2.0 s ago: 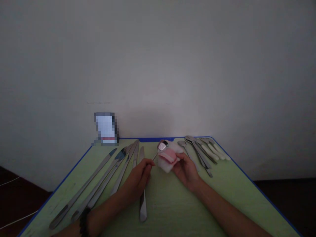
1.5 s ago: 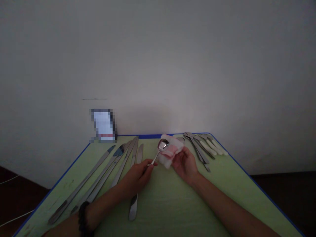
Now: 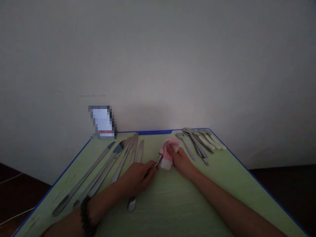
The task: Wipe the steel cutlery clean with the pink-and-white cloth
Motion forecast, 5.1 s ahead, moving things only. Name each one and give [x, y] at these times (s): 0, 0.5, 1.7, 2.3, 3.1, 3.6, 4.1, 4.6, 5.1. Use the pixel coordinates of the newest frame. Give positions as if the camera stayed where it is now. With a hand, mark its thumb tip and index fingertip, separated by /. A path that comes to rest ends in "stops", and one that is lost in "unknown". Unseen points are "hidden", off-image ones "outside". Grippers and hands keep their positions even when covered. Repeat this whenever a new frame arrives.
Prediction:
left hand: [156, 168]/[156, 172] [156, 169]/[154, 174] [155, 170]/[154, 175] [155, 171]/[155, 174] [155, 170]/[158, 168] [154, 170]/[158, 165] [154, 170]/[159, 160] [155, 174]/[158, 176] [154, 176]/[158, 177]
right hand: [168, 145]/[162, 151] [164, 152]/[160, 146] [164, 153]/[159, 147] [166, 156]/[162, 150] [166, 148]/[163, 143] [167, 149]/[164, 147] [168, 141]/[164, 143] [165, 145]/[162, 145] [165, 148]/[162, 146]

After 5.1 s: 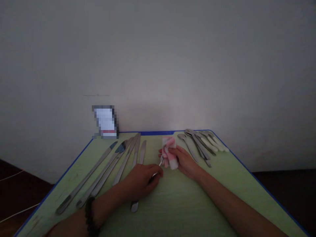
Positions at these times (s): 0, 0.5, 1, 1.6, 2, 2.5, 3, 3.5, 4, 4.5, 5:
steel spoon: [161, 163] [160, 163] [160, 163] [159, 162] [159, 159] [159, 159] [162, 155] [157, 156] [153, 150] [155, 155] [157, 157]
pink-and-white cloth: [170, 151] [169, 152] [169, 152] [168, 151] [170, 149] [168, 150] [174, 145] [170, 147] [170, 142] [165, 144] [164, 149]
left hand: [156, 176]/[161, 177] [157, 176]/[161, 177] [156, 176]/[161, 176] [156, 174]/[161, 176] [156, 169]/[162, 171] [156, 170]/[161, 174] [156, 167]/[161, 169] [158, 169]/[161, 172] [154, 162]/[157, 166] [157, 169]/[159, 172] [159, 174]/[160, 176]
right hand: [168, 148]/[164, 146] [167, 148]/[164, 146] [167, 148]/[164, 146] [167, 148]/[163, 147] [169, 147]/[165, 144] [169, 145]/[164, 148] [174, 139]/[170, 140] [173, 140]/[169, 140] [173, 141]/[173, 135] [169, 144]/[164, 140] [165, 149]/[166, 146]

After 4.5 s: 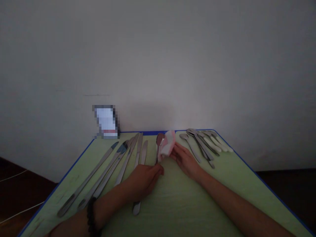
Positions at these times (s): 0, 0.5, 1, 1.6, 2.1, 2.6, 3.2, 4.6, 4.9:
steel spoon: [157, 157] [159, 158] [160, 158] [157, 152] [154, 147] [159, 157] [162, 159] [163, 163] [163, 163]
pink-and-white cloth: [167, 145] [166, 150] [167, 152] [171, 148] [169, 150] [172, 143] [169, 147] [170, 151] [170, 153]
left hand: [160, 171]/[162, 174] [162, 176]/[162, 178] [161, 173]/[164, 174] [154, 163]/[159, 163] [152, 162]/[158, 164] [159, 169]/[163, 171] [159, 177]/[162, 180] stops
right hand: [172, 145]/[166, 141] [167, 151]/[168, 147] [169, 150]/[169, 141] [170, 148]/[171, 143] [169, 153]/[170, 146] [178, 141]/[177, 141] [175, 144]/[170, 141] [173, 147]/[168, 142] [172, 154]/[170, 146]

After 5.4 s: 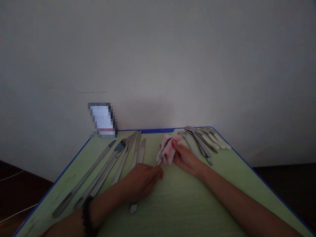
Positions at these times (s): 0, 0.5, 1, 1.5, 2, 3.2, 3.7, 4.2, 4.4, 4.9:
left hand: [158, 175]/[161, 178] [157, 170]/[161, 169] [156, 162]/[160, 161] [160, 171]/[158, 173] stops
right hand: [172, 141]/[167, 141] [171, 151]/[169, 142] [174, 138]/[170, 138] [172, 149]/[168, 141] [176, 136]/[167, 140] [169, 145]/[165, 143] stops

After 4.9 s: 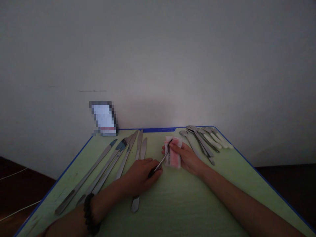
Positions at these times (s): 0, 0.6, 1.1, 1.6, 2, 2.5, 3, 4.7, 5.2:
left hand: [161, 171]/[159, 174] [161, 171]/[159, 174] [160, 171]/[159, 173] [161, 171]/[160, 173] [161, 171]/[159, 173] [161, 170]/[159, 173] [161, 171]/[159, 173] [112, 124]/[107, 120] [121, 134]/[118, 129]

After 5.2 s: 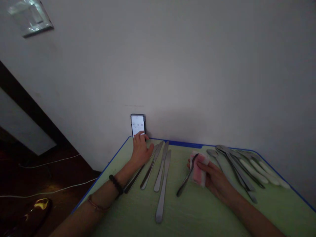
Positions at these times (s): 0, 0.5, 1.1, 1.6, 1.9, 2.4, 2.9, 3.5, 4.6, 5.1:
steel spoon: [189, 175] [193, 166] [190, 168] [190, 176] [192, 175] [189, 177] [189, 177] [192, 176] [192, 173] [193, 178]
pink-and-white cloth: [199, 169] [206, 164] [203, 163] [202, 167] [203, 169] [194, 172] [198, 170] [200, 169] [200, 170] [200, 173]
left hand: [151, 143]/[149, 139] [188, 183]/[190, 170] [186, 176]/[188, 182] [191, 185]/[180, 193] [187, 180]/[180, 197] [190, 184]/[183, 196] [191, 186]/[182, 199] [191, 189]/[183, 203] [191, 186]/[185, 199] [192, 185]/[182, 194]
right hand: [196, 161]/[194, 156] [204, 155]/[201, 153] [207, 153]/[198, 152] [200, 158]/[196, 158] [201, 160]/[194, 158] [196, 159]/[185, 162] [199, 158]/[193, 167] [199, 160]/[195, 167] [199, 159]/[195, 164] [203, 160]/[194, 163]

